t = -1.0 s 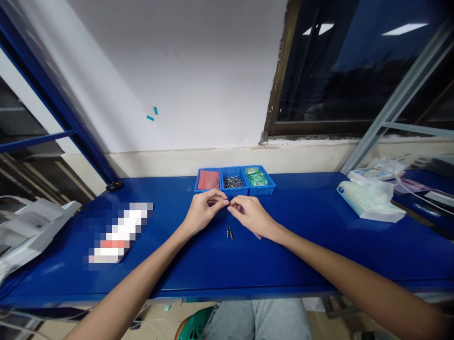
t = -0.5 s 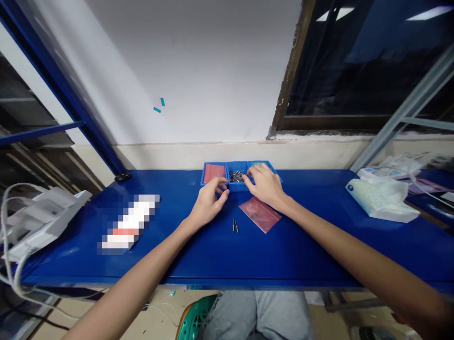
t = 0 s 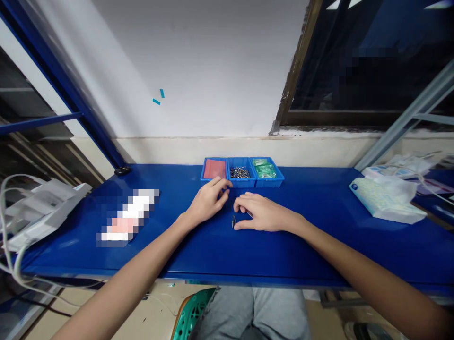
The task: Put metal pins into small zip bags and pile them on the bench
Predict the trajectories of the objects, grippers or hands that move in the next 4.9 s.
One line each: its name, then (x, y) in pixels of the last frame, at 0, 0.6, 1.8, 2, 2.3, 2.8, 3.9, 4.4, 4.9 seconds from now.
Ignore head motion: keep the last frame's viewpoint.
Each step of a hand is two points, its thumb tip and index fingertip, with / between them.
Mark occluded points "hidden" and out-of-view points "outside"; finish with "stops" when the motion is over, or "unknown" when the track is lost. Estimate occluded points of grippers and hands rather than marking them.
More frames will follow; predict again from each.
metal pin: (235, 221) (235, 220) (237, 197) (236, 197) (236, 196) (237, 197) (236, 191) stops
left hand: (228, 191)/(233, 189) (228, 195)/(233, 195) (233, 196)/(235, 197) (232, 196)/(235, 198) (232, 197)/(234, 198) (234, 198)/(238, 195) (236, 193)/(229, 195) (233, 189)/(236, 186) (236, 194)/(238, 193)
right hand: (235, 228)/(239, 215) (235, 228)/(236, 218) (240, 197)/(241, 201) (240, 197)/(241, 201) (241, 197)/(241, 200) (241, 197)/(241, 200) (241, 192)/(240, 197) (239, 194)/(240, 199) (240, 193)/(243, 199)

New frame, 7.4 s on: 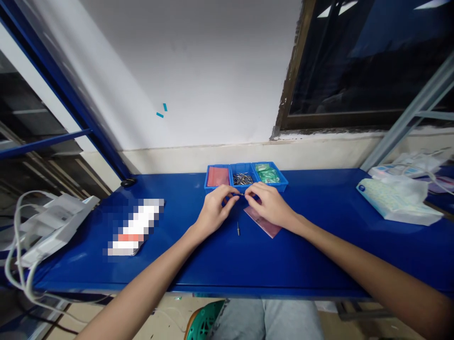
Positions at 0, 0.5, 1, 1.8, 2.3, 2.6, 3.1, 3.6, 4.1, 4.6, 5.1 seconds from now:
metal pin: (238, 229) (238, 229) (234, 219) (238, 206) (241, 203) stops
left hand: (237, 198)/(240, 195) (243, 240)/(245, 231) (234, 219)/(235, 220) (235, 208)/(237, 205) (239, 205)/(243, 204) (237, 202)/(243, 192) (240, 200)/(241, 202) (243, 207)/(244, 205) (242, 198)/(241, 198) (240, 205)/(242, 205) (241, 203)/(244, 203)
right hand: (248, 194)/(246, 198) (247, 202)/(247, 206) (246, 206)/(248, 211) (244, 209)/(244, 213) (244, 204)/(245, 211) (244, 205)/(244, 206) (241, 208)/(241, 206) (246, 204)/(244, 208) stops

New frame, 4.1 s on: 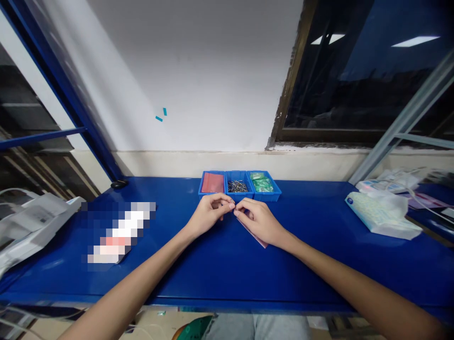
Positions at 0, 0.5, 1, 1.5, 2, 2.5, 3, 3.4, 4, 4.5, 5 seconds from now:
pink zip bag with small parts: (258, 238) (258, 238) (258, 238) (258, 238) (258, 238) (258, 238) (256, 228) (254, 232) (245, 227) (236, 208) (242, 207)
left hand: (236, 206)/(234, 206) (234, 213)/(235, 213) (235, 211)/(238, 211) (232, 213)/(234, 212) (235, 208)/(233, 210) (229, 206)/(232, 197) (236, 220)/(239, 216) (243, 238)/(242, 224) (242, 242)/(242, 221) (231, 202)/(234, 204) (229, 197)/(233, 198)
right hand: (237, 211)/(237, 216) (238, 212)/(240, 218) (239, 211)/(239, 215) (236, 213)/(238, 213) (239, 208)/(239, 213) (246, 184)/(245, 186) (252, 218)/(256, 214) (244, 221)/(245, 212) (247, 214)/(242, 202) (245, 191)/(236, 201) (250, 187)/(233, 196)

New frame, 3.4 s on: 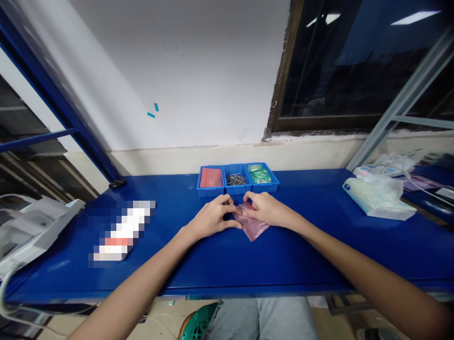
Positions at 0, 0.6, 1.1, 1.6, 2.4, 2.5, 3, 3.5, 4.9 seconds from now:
pink zip bag with small parts: (252, 222) (243, 217) (231, 199) (235, 198) stops
left hand: (243, 228)/(242, 216) (242, 233)/(241, 212) (229, 195)/(232, 197) (226, 191)/(231, 191) (221, 191)/(229, 188) (219, 193)/(229, 191) (228, 198)/(232, 198) (229, 197)/(223, 178) (221, 191)/(220, 188)
right hand: (243, 213)/(244, 204) (246, 206)/(241, 194) (242, 183)/(234, 194) (247, 178)/(231, 189) (238, 193)/(238, 193) (239, 191)/(239, 191) (241, 188)/(238, 184) (239, 195)/(238, 198) (238, 197)/(245, 194)

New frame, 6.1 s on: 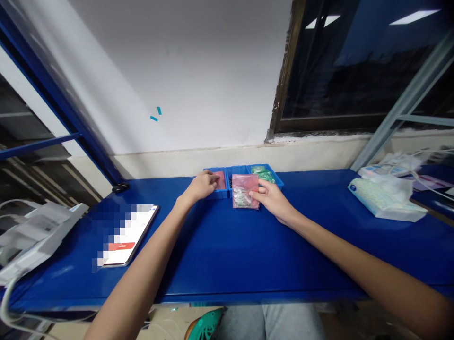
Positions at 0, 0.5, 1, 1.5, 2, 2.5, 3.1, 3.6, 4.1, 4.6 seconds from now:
pink zip bag with small parts: (245, 191) (241, 189) (220, 165) (220, 166) (216, 181) hidden hidden hidden hidden hidden
left hand: (214, 182)/(220, 179) (215, 172)/(218, 173) (220, 174)/(220, 168) (213, 172)/(208, 166) (209, 181)/(210, 176) (208, 175)/(208, 169) (212, 233)/(208, 214) (217, 241)/(209, 218) (219, 242)/(214, 218) (220, 242)/(214, 218)
right hand: (248, 192)/(245, 184) (242, 190)/(242, 181) (220, 157)/(222, 151) (223, 170)/(225, 156) (222, 179)/(221, 180) (228, 183)/(225, 182) (279, 229)/(280, 212) (277, 246)/(271, 218) (276, 248)/(270, 219) (276, 244)/(270, 218)

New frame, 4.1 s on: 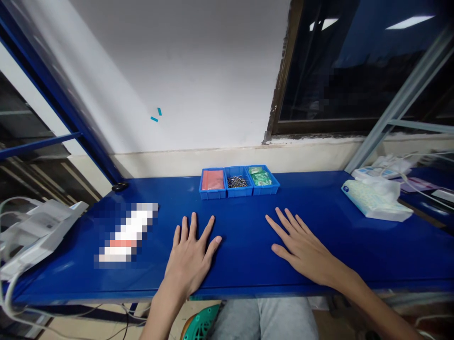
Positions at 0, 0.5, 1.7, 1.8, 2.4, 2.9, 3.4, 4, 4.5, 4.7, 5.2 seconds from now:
blue bin of pink bags: (213, 183) (213, 183) (214, 184) (213, 185) (212, 193) (212, 199) (219, 197) (232, 196) (244, 188) (240, 188) (248, 197)
stack of empty pink zip bags: (213, 179) (213, 179) (214, 181) (212, 182) (212, 190) (212, 197) (218, 197) (232, 200) (242, 203) (237, 207) (238, 227)
left hand: (217, 240)/(213, 217) (218, 240)/(213, 217) (200, 181)/(205, 176) (196, 179)/(204, 178) (198, 174)/(201, 177) (196, 171)/(198, 182) (202, 167)/(208, 178) (225, 183)/(228, 179) (240, 195)/(239, 181) (235, 191)/(233, 177) (246, 205)/(247, 188)
right hand: (272, 246)/(266, 218) (273, 242)/(267, 217) (235, 209)/(229, 197) (235, 210)/(229, 199) (231, 223)/(224, 197) (237, 210)/(228, 203) (235, 214)/(228, 194) (236, 211)/(235, 182) (237, 211)/(234, 189) (235, 213)/(234, 192) (241, 215)/(238, 205)

